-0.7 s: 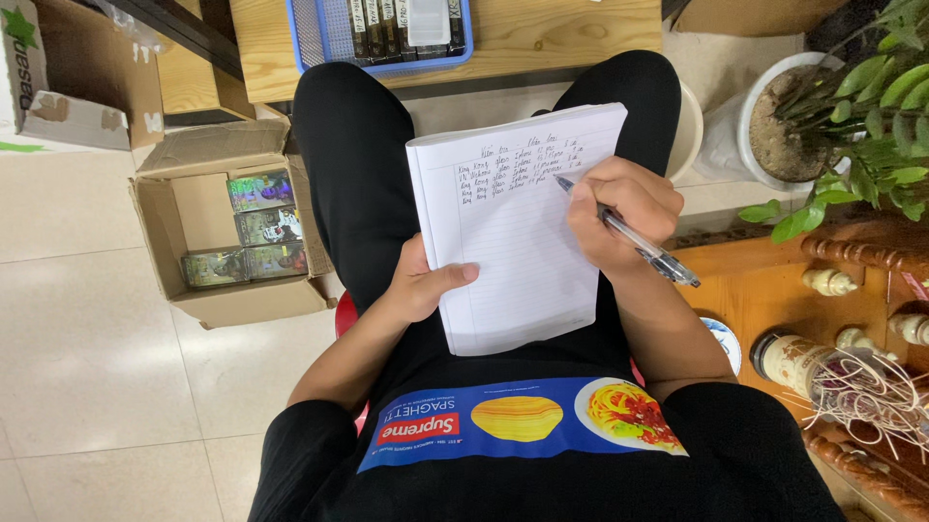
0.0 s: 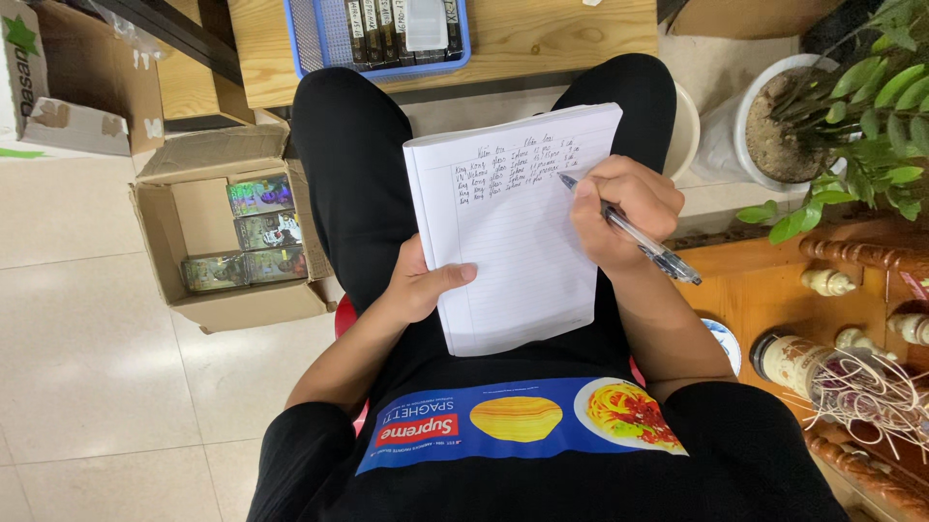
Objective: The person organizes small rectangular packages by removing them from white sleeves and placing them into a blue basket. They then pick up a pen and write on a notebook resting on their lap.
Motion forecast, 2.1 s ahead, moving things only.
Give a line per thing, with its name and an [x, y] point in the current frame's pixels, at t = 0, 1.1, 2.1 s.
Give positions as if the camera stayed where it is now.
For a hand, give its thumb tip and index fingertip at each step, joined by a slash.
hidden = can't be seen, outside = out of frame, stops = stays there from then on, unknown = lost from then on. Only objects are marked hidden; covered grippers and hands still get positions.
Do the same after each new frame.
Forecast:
clear pen with black grip: [630, 231] [629, 231] [626, 207]
left hand: [478, 272]/[482, 234] [475, 273]/[479, 233] [476, 262]/[476, 214]
right hand: [583, 178]/[590, 213] [585, 176]/[596, 213] [607, 196]/[624, 139]

